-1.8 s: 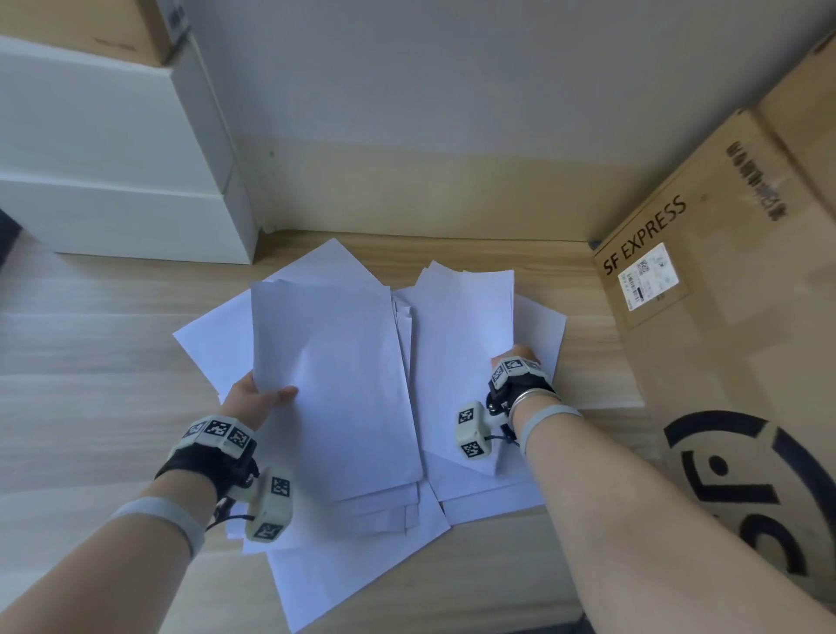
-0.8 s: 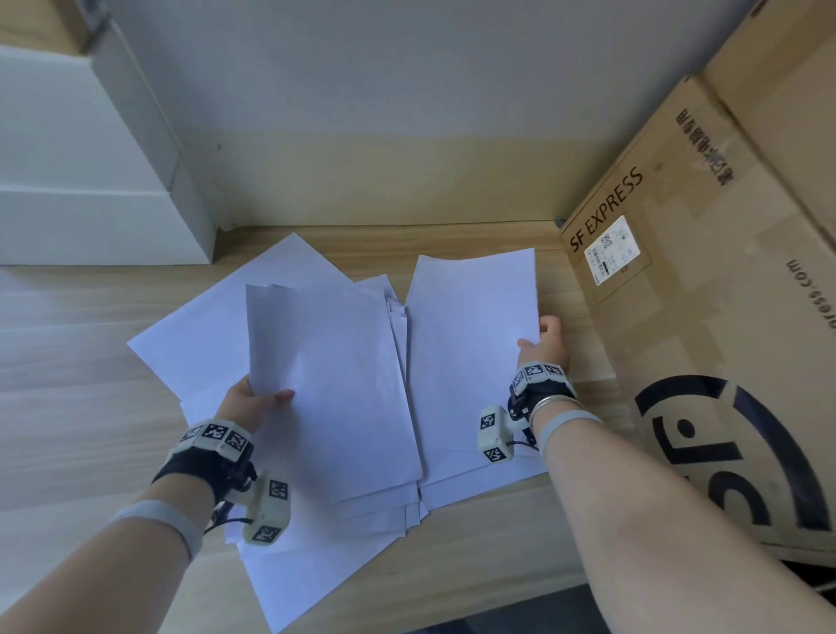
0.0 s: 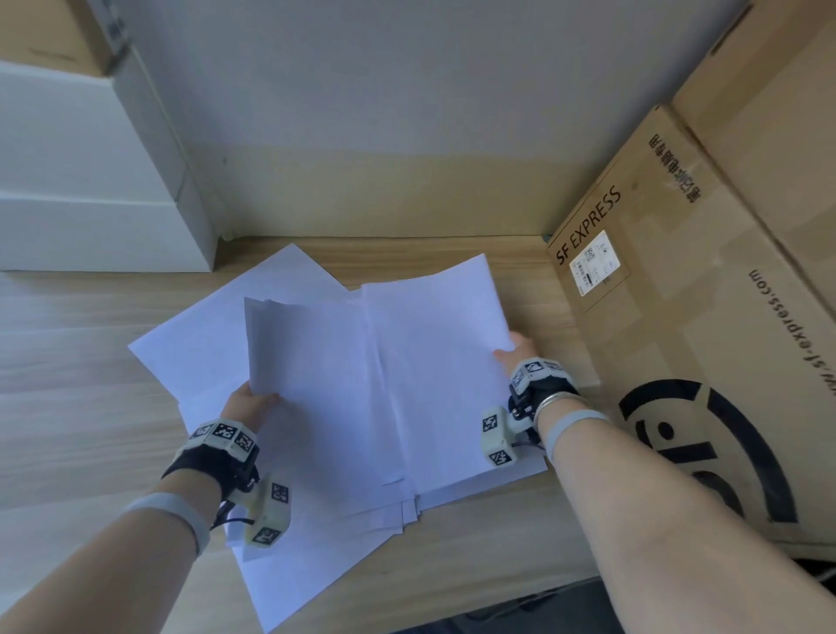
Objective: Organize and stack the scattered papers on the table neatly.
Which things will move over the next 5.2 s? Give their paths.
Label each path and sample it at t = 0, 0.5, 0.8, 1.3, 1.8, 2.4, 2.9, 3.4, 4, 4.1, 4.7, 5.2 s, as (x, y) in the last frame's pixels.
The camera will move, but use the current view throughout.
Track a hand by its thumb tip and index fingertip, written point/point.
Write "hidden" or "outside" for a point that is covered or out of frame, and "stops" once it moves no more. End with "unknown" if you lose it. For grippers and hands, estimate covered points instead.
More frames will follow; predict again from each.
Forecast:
stack of white paper: (317, 396) (334, 402) (344, 339) (324, 266) (317, 291) (321, 290) (331, 294) (337, 298) (266, 360) (253, 370) (228, 408) (229, 405)
loose white paper sheets: (303, 565) (303, 565) (303, 565) (303, 565) (303, 565) (303, 565) (303, 565) (303, 565) (303, 565) (303, 565) (247, 580) (253, 574)
left hand: (277, 404)/(273, 396) (298, 402)/(286, 389) (300, 353)/(290, 337) (283, 275)/(266, 259) (215, 183)/(204, 198) (279, 288)/(259, 262) (291, 317)/(283, 312) (290, 336)/(285, 336) (226, 386)/(218, 388) (207, 400)/(200, 403) (180, 442)/(171, 445) (182, 437)/(175, 443)
right hand: (497, 351)/(499, 343) (379, 381)/(410, 357) (396, 332)/(406, 324) (388, 261)/(393, 241) (371, 270)/(376, 253) (417, 208)/(413, 210) (367, 310)/(380, 299) (365, 335)/(388, 330) (317, 355)/(327, 347) (323, 362)/(332, 361) (335, 431)/(335, 374) (341, 422)/(340, 379)

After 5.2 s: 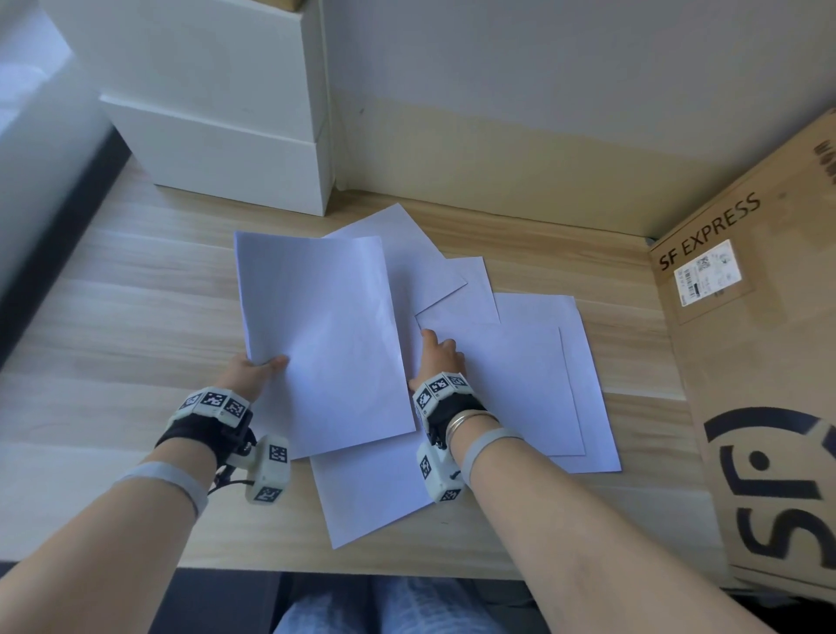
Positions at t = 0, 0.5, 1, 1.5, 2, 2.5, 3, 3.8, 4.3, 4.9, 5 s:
stack of white paper: (325, 340) (339, 338) (351, 342) (364, 334) (367, 344) (372, 345) (384, 337) (376, 337) (378, 351) stops
loose white paper sheets: (385, 473) (451, 395) (484, 374) (509, 356) (495, 353) (518, 357) (540, 368) (549, 355) (540, 337) hidden hidden
left hand: (285, 358)/(275, 363) (298, 353)/(286, 362) (312, 354)/(302, 362) (326, 344)/(316, 346) (329, 353)/(316, 356) (333, 353)/(322, 355) (348, 347)/(336, 346) (338, 345)/(324, 346) (340, 355)/(320, 353) (353, 348)/(335, 346) (343, 356)/(330, 350)
right hand: (422, 378)/(426, 338) (460, 350)/(468, 343) (484, 350)/(476, 334) (524, 339)/(523, 337) (489, 353)/(508, 344) (549, 343)/(541, 346) (577, 357)/(561, 352) (593, 351)/(580, 346) (585, 328)/(575, 325) (418, 334)/(439, 317) (415, 331)/(434, 319)

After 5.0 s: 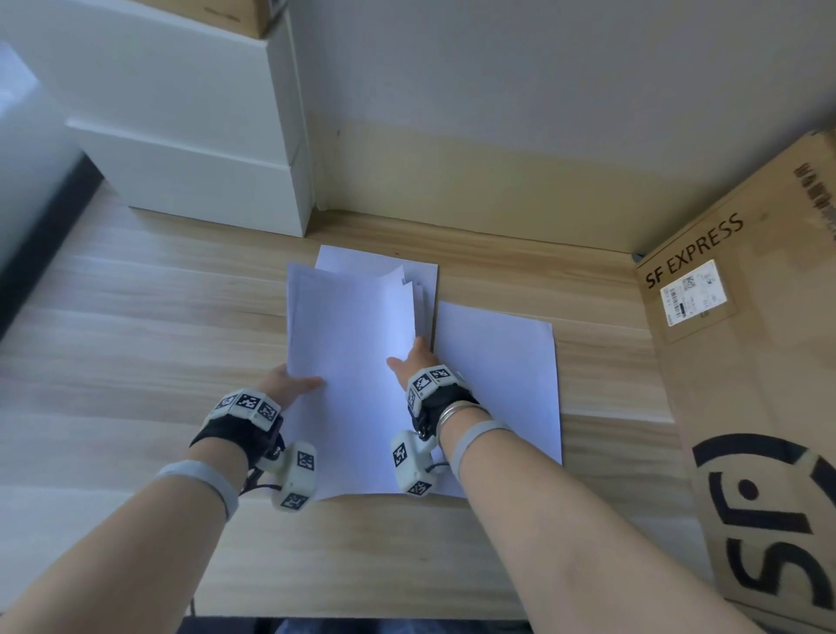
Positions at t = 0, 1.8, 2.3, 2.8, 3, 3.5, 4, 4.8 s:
stack of white paper: (354, 382) (383, 382) (384, 382) (374, 386) (403, 394) (427, 350) (443, 249) (442, 258)
few white paper sheets: (499, 382) hidden (513, 387) (484, 367) hidden hidden hidden hidden
left hand: (321, 383)/(308, 376) (346, 378)/(336, 373) (350, 382)/(338, 374) (357, 380)/(342, 374) (365, 375)/(347, 373) (388, 361)/(384, 357) (395, 264)/(384, 249) (378, 153)/(374, 163)

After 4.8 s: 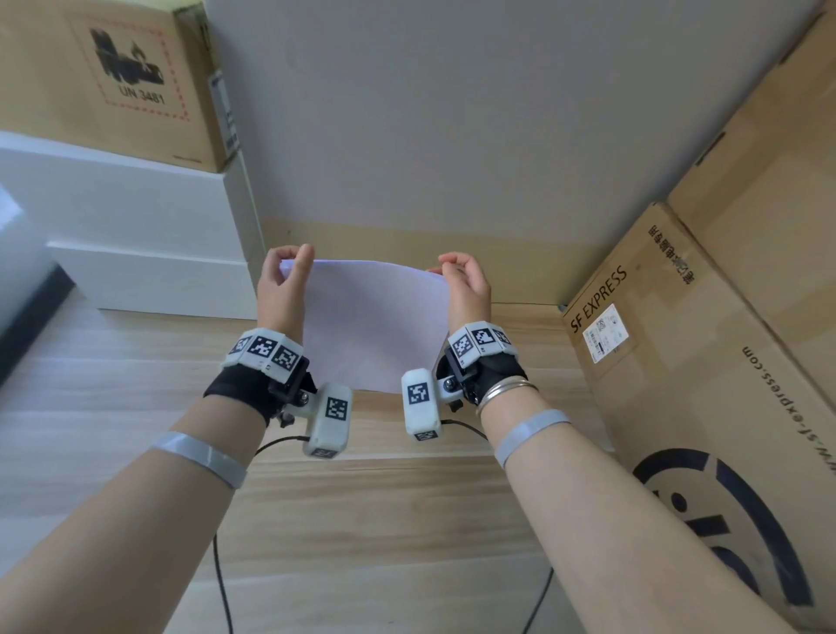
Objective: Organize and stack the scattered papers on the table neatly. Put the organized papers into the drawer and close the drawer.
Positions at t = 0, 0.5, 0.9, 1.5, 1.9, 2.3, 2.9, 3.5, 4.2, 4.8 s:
stack of white paper: (371, 324) (370, 328) (373, 319) (391, 323) (390, 370) (389, 365) (390, 345) (376, 329) (373, 358) (361, 400)
left hand: (311, 250)/(308, 258) (329, 326)/(331, 323) (332, 348)/(330, 332) (331, 352)/(319, 344) (334, 397)/(323, 381) (332, 394)/(323, 388) (318, 335)/(317, 329) (329, 333)/(326, 333) (338, 387)/(326, 373) (323, 424)/(315, 427)
right hand: (445, 266)/(440, 265) (390, 289)/(398, 271) (399, 283)/(409, 281) (450, 335)/(454, 329) (435, 406)/(449, 396) (431, 406)/(441, 409) (461, 327)/(468, 327) (440, 313)/(451, 289) (404, 381)/(413, 374) (392, 408)/(418, 411)

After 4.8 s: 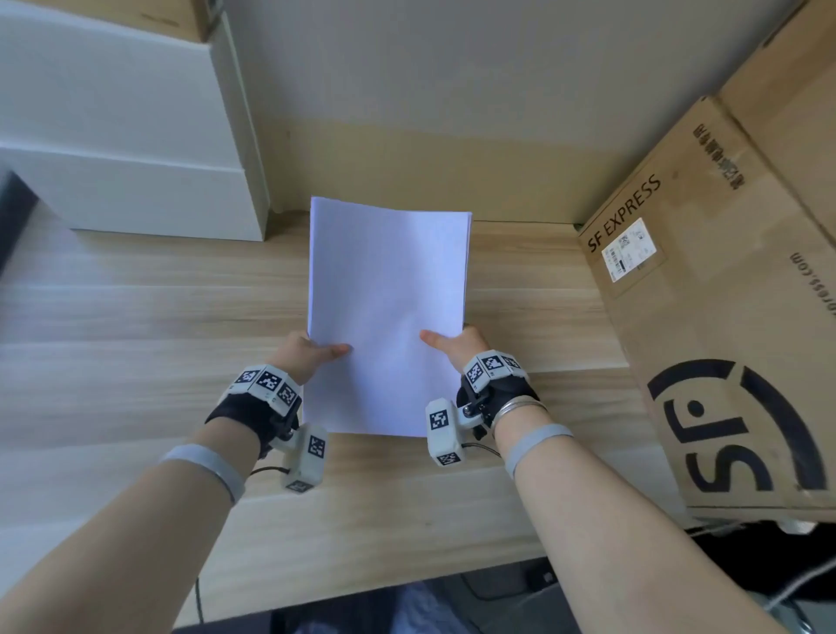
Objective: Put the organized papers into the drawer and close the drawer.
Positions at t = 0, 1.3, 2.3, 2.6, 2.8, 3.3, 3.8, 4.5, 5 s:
stack of white paper: (388, 320) outside outside outside outside outside outside outside outside
left hand: (350, 346)/(341, 349) outside outside outside outside outside outside outside outside
right hand: (423, 327)/(445, 331) (275, 595)/(275, 599) outside outside outside/(227, 629) outside/(235, 597) outside/(232, 613) outside outside

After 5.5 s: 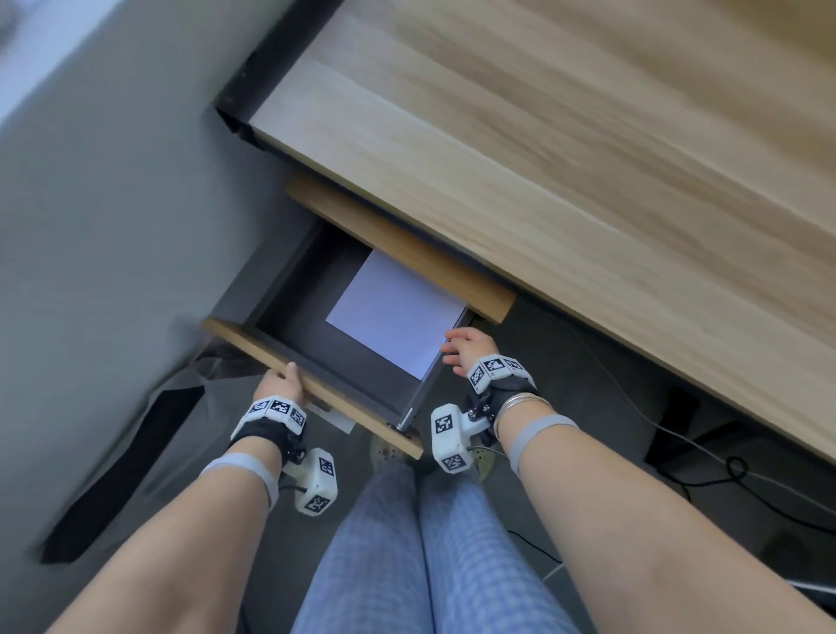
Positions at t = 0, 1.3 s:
wood-fronted drawer: (353, 342) (407, 280)
left hand: (292, 361)/(292, 383) (387, 300)/(404, 277)
right hand: (456, 344)/(445, 336) (530, 358)/(521, 347)

